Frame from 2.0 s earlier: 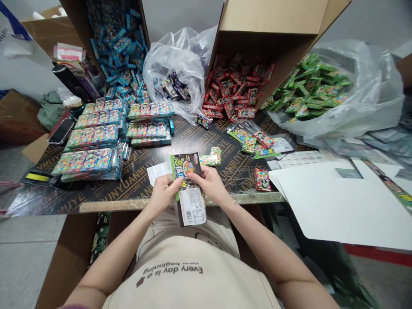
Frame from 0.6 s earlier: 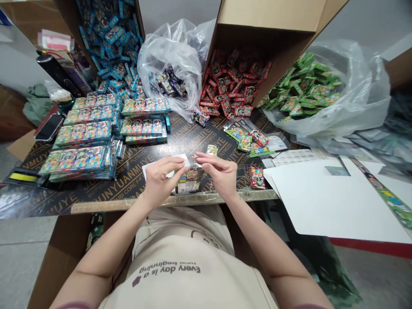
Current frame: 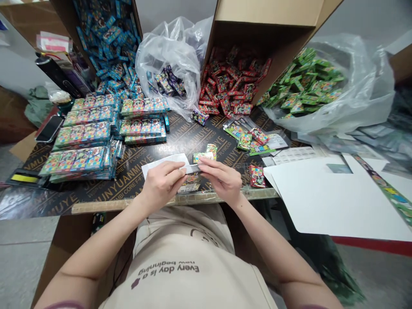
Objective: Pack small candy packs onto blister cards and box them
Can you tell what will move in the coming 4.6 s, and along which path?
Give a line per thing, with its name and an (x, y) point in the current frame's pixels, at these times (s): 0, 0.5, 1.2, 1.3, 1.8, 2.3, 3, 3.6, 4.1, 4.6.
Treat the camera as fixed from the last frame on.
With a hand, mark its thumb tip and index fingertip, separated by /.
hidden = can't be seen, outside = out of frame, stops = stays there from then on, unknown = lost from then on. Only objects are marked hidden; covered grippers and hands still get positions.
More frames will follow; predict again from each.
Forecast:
printed black and green packaging sleeve: (189, 179) (160, 165) (152, 168) (152, 168) (163, 168) (167, 174) (168, 176) (167, 164) (162, 163) (153, 167)
green candy pack: (202, 157) (202, 158) (190, 182) (188, 180) (190, 164) (191, 167) (186, 176) (186, 157) hidden hidden
purple candy pack: (199, 117) (199, 117) (199, 117) (199, 117) (199, 117) (199, 117) (199, 117) (199, 117) (199, 115) (174, 154)
left hand: (188, 175)/(189, 178) (135, 158)/(131, 154) (186, 171)/(180, 181) (184, 171)/(180, 179) (169, 177)/(171, 152) (175, 187)/(176, 160) (173, 188)/(173, 156) (176, 174)/(168, 144) (171, 174)/(172, 147) (167, 147)/(170, 155)
right hand: (200, 172)/(196, 169) (207, 162)/(205, 147) (189, 195)/(184, 158) (188, 191)/(184, 161) (186, 175)/(190, 152) (189, 177)/(188, 158) (186, 190)/(182, 164) (185, 164)/(189, 143) (194, 126)/(201, 112) (178, 156)/(180, 144)

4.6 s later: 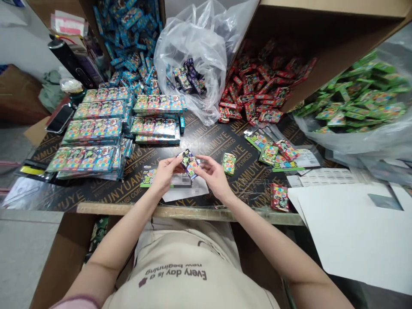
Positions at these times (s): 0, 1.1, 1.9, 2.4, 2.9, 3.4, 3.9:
printed black and green packaging sleeve: (165, 177) (173, 176) (179, 176) (181, 181) (172, 185) (172, 185) (182, 179)
purple candy pack: (189, 164) (196, 174) hidden hidden hidden hidden hidden
red candy pack: (279, 197) (279, 197) (278, 196) (277, 195) (207, 184) (204, 202) (214, 182)
left hand: (183, 157)/(184, 164) (179, 189)/(176, 158) (185, 188)/(185, 165) (186, 191)/(187, 170) (213, 192)/(209, 175) (201, 197)/(195, 166) (186, 193)/(187, 161)
right hand: (195, 168)/(197, 152) (193, 191)/(202, 157) (239, 133)/(249, 122) (266, 191)/(271, 182) (222, 173)/(213, 175) (204, 215)/(203, 186) (212, 194)/(222, 167)

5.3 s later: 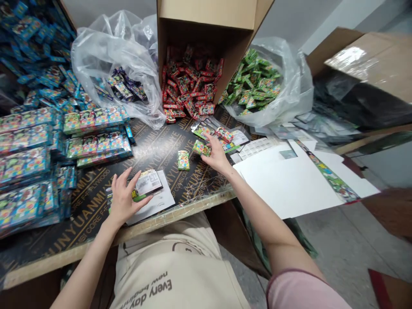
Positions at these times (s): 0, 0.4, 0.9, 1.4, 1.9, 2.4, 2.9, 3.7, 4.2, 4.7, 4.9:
printed black and green packaging sleeve: (142, 185) (132, 192) (132, 192) (137, 188) (135, 196) (143, 208) (141, 212) (135, 226) (132, 228) (163, 180) (179, 180)
green candy pack: (202, 149) (164, 193) (159, 201) (169, 174) (160, 179) hidden hidden hidden hidden hidden hidden
white sticker sheet: (154, 198) (154, 198) (154, 198) (154, 198) (154, 198) (154, 198) (154, 198) (154, 198) (154, 198) (147, 194) (149, 191)
left hand: (150, 192)/(142, 171) (163, 199)/(160, 188) (166, 211)/(153, 191) (150, 202)/(143, 174) (143, 205)/(131, 167) (131, 177)/(143, 175) (137, 178)/(138, 170) (142, 180)/(139, 181) (142, 189)/(137, 188) (142, 188)/(135, 167) (144, 194)/(137, 182)
right hand: (202, 154)/(201, 132) (174, 202)/(163, 180) (164, 215)/(153, 192) (168, 190)/(164, 166) (166, 197)/(161, 159) (149, 157)/(157, 148) (156, 167)/(163, 151) (147, 176)/(151, 175) (158, 182)/(152, 181) (190, 153)/(193, 147) (202, 157)/(206, 149)

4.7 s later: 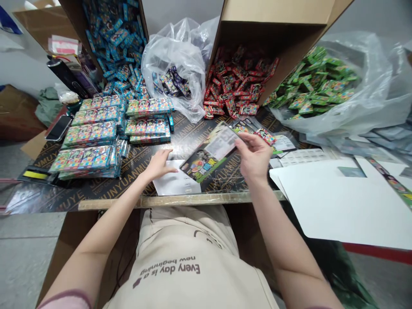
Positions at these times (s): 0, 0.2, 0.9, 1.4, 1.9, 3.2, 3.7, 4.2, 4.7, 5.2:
printed black and green packaging sleeve: (210, 152) (217, 161) (202, 167) (202, 167) (202, 167) (202, 167) (202, 167) (202, 167) (185, 179) (180, 185)
white sticker sheet: (175, 179) (176, 178) (177, 172) (180, 185) (182, 185) (175, 209) (173, 204) (157, 162) (150, 159) (150, 159)
left hand: (177, 168)/(173, 151) (175, 176)/(172, 165) (174, 174)/(170, 168) (172, 171)/(170, 175) (175, 176)/(163, 158) (184, 184)/(182, 184) (181, 186)/(175, 190) (158, 155)/(153, 147) (204, 182)/(204, 168) (191, 193)/(205, 170)
right hand: (231, 141)/(234, 137) (240, 149)/(244, 144) (207, 164)/(211, 151) (201, 169)/(212, 147) (194, 177)/(193, 166) (189, 179)/(189, 159) (186, 180)/(179, 164) (225, 155)/(246, 137) (240, 163)/(258, 149) (231, 165)/(244, 151)

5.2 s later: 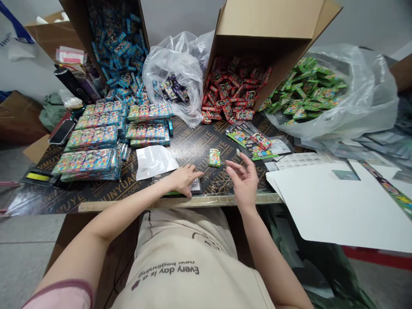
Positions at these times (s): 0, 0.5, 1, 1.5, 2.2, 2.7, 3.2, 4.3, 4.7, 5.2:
printed black and green packaging sleeve: (177, 185) (187, 176) (187, 178) (184, 181) (187, 156) (179, 173) (181, 176) (182, 174) (153, 132) (148, 131)
left hand: (189, 195)/(203, 173) (188, 157)/(187, 152) (188, 165)/(188, 164) (193, 162)/(188, 164) (167, 158)/(160, 156) (183, 160)/(187, 153) (178, 165)/(182, 162) (185, 177)/(180, 171) (154, 140)/(161, 131) (152, 160)/(141, 145)
right hand: (227, 168)/(239, 154) (228, 156)/(242, 137) (187, 154)/(188, 129) (186, 157)/(190, 136) (210, 155)/(229, 139) (187, 164)/(199, 128) (197, 144)/(202, 146) (192, 147)/(193, 142) (199, 161)/(198, 156) (200, 163)/(199, 156)

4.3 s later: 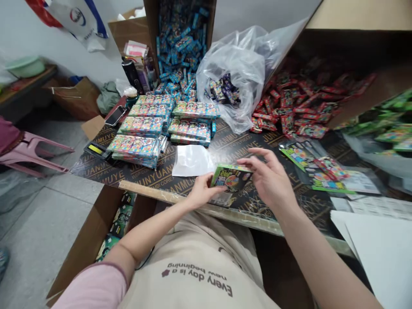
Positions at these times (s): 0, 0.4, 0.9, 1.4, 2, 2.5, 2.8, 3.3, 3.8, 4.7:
printed black and green packaging sleeve: (229, 183) (200, 130) (190, 127) (190, 127) (190, 127) (190, 127) (194, 128) (206, 142) (221, 187) (213, 189)
white sticker sheet: (192, 160) (192, 160) (201, 161) (219, 184) (215, 178) (223, 171) stops
left hand: (231, 187)/(225, 179) (202, 139)/(212, 131) (190, 158)/(182, 140) (206, 189)/(205, 158) (197, 175)/(193, 150) (190, 151)/(192, 141) (189, 139)/(197, 122) (205, 156)/(213, 132) (220, 200)/(228, 173) (213, 203)/(216, 174)
right hand: (251, 157)/(251, 151) (241, 172)/(240, 165) (242, 174)/(241, 166) (234, 177)/(237, 166) (228, 178)/(230, 163) (233, 173)/(235, 165) (233, 173)/(235, 164) (241, 170)/(240, 161) (248, 187)/(253, 169) (232, 198)/(238, 175)

